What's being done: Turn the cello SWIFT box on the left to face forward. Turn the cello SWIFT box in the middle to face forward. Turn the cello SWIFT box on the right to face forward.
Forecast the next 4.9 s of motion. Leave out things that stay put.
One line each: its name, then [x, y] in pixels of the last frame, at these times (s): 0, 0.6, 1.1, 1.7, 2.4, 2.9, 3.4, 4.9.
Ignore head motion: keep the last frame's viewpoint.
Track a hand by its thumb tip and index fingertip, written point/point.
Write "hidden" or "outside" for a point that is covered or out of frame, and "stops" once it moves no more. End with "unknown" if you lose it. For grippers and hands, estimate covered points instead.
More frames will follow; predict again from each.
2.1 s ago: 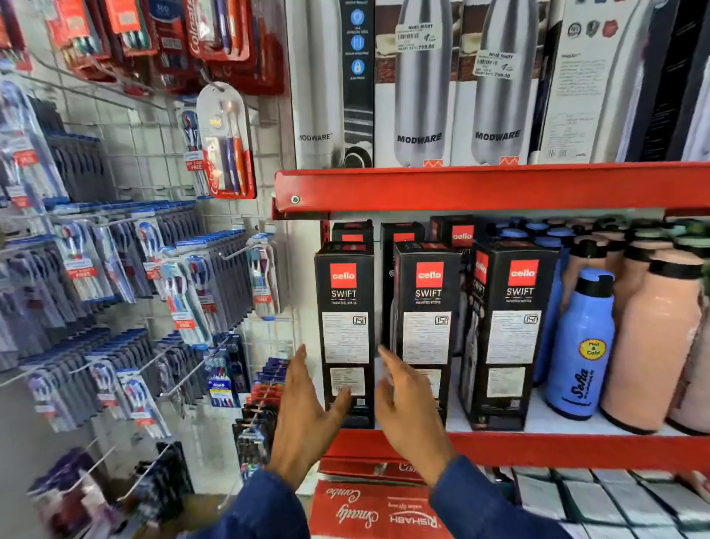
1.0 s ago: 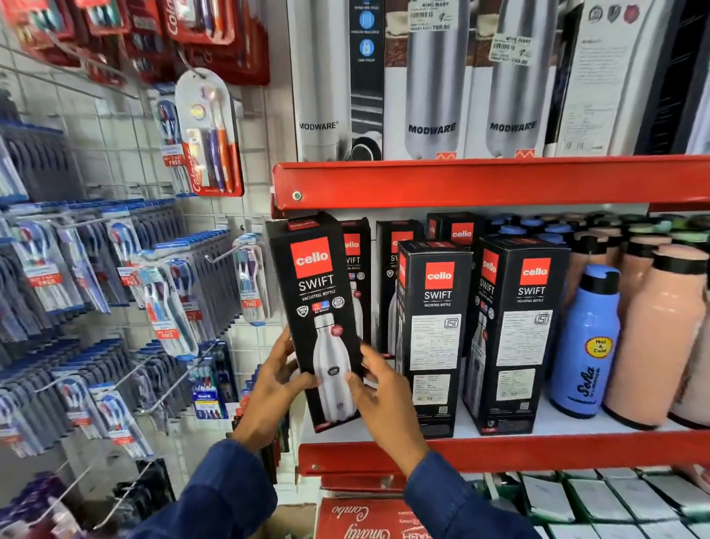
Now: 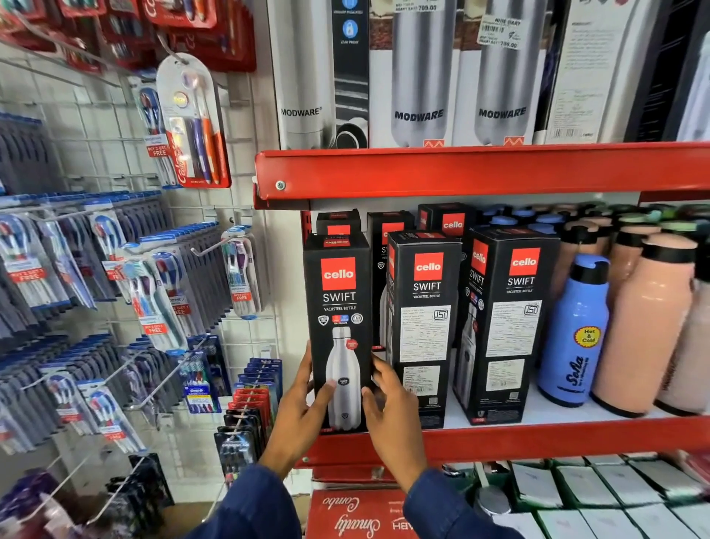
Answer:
black cello SWIFT box: [503, 326] [503, 326] [503, 326] [503, 326] [503, 326] [503, 326] [503, 326] [534, 317]
left hand: [331, 383]/[315, 342] [337, 381]/[338, 369] [416, 371]/[406, 331] [450, 384]/[398, 325] [418, 362]/[406, 323] [415, 373]/[400, 338] [492, 392]/[480, 359] [524, 332]/[506, 293]
right hand: [368, 392]/[369, 357] [431, 391]/[430, 373] [462, 365]/[452, 335] [513, 364]/[503, 339] [460, 377]/[466, 342] [450, 385]/[453, 352] [554, 378]/[557, 357] [543, 360]/[550, 311]

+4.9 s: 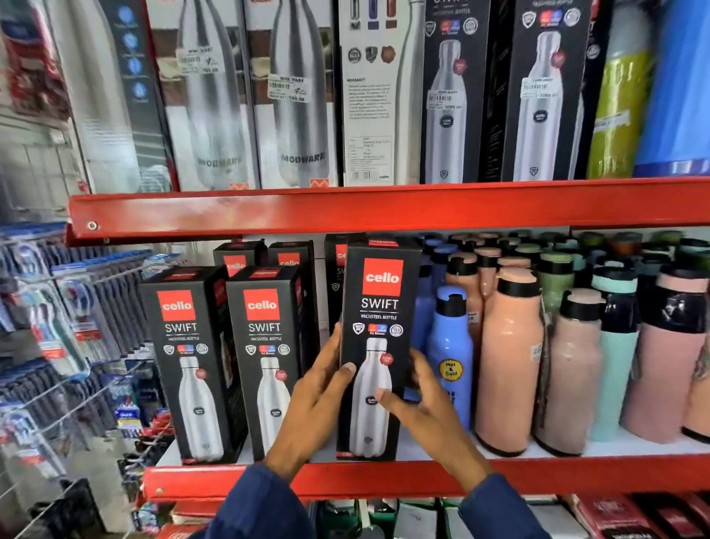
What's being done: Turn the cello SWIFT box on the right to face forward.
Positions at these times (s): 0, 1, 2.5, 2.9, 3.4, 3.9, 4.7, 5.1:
black cello SWIFT box: [377, 350] [353, 360] stops
left hand: [351, 366]/[346, 325] [332, 389]/[327, 356] [337, 434]/[325, 404] [255, 461]/[250, 438] [254, 461]/[243, 424] [250, 457]/[244, 424] [177, 452]/[155, 416] [175, 453]/[174, 419]
right hand: [378, 394]/[394, 344] [359, 401]/[382, 354] [382, 449]/[396, 407] [338, 467]/[338, 431] [282, 462]/[303, 425] [288, 464]/[302, 422] [198, 472]/[225, 426] [204, 460]/[228, 418]

